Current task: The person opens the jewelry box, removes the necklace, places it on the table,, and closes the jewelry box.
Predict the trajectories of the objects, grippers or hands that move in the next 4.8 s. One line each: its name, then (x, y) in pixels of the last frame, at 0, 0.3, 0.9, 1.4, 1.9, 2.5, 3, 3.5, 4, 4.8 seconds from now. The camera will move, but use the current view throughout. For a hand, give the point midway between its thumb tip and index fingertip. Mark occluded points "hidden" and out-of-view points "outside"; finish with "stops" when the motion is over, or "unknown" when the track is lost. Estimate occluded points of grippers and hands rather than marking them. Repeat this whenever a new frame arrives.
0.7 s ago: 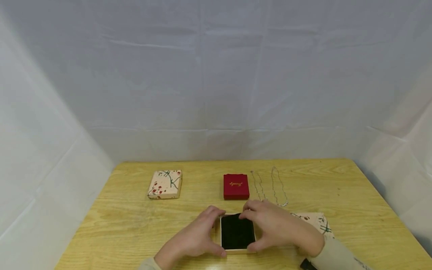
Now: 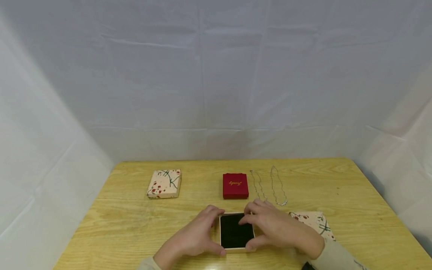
floral box lid: (313, 227) (313, 227) (313, 227) (313, 227) (313, 227) (311, 230) (311, 230) (303, 225) (284, 218) (248, 221)
right hand: (235, 232) (235, 231) (236, 228) (252, 220) (277, 222) (298, 229) (300, 227) (292, 222) (271, 216) (238, 219)

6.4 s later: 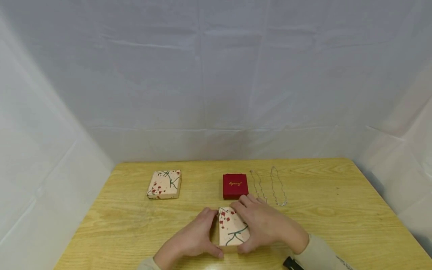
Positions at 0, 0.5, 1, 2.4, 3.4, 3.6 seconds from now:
right hand: (226, 224) (225, 225) (226, 226) (226, 228) (229, 223) (234, 218)

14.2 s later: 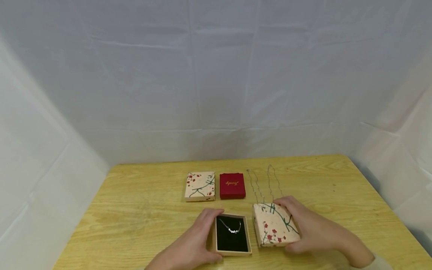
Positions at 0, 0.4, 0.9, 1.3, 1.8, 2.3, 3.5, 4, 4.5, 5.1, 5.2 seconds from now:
floral box lid: (277, 224) (288, 228) (294, 235) (294, 235) (293, 236) stops
silver beaded necklace: (233, 230) (232, 231) (232, 232) (233, 234) (235, 235) (235, 235) (235, 235) (235, 235) (234, 235) (233, 240) (233, 240)
left hand: (219, 229) (217, 231) (218, 234) (219, 237) (220, 238) (217, 235) stops
right hand: (270, 220) (280, 224) (286, 229) (285, 230) (284, 230) (263, 217) (238, 227) (238, 225) (238, 224) (236, 224) (234, 221)

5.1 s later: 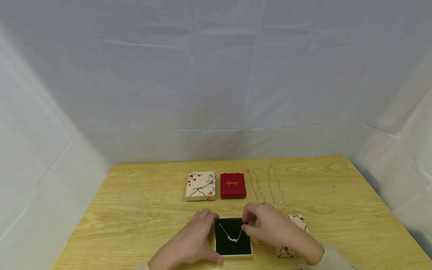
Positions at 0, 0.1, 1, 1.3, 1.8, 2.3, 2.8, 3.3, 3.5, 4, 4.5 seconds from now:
black foam insert: (233, 236) (233, 236) (233, 229) (234, 223) (233, 222) (233, 221) (232, 219) (232, 219) (232, 220) (232, 221) (233, 225)
silver beaded necklace: (234, 239) (234, 239) (234, 231) (235, 226) (234, 224) (235, 222) (233, 220) (234, 220) (234, 220) (233, 221) (231, 214)
left hand: (217, 235) (217, 235) (216, 237) (216, 235) (218, 216) (219, 217) (218, 214) (219, 214) stops
right hand: (236, 223) (235, 220) (235, 213) (236, 208) (236, 205) (238, 201) (232, 213) (228, 218) (227, 218) (229, 219) (228, 213)

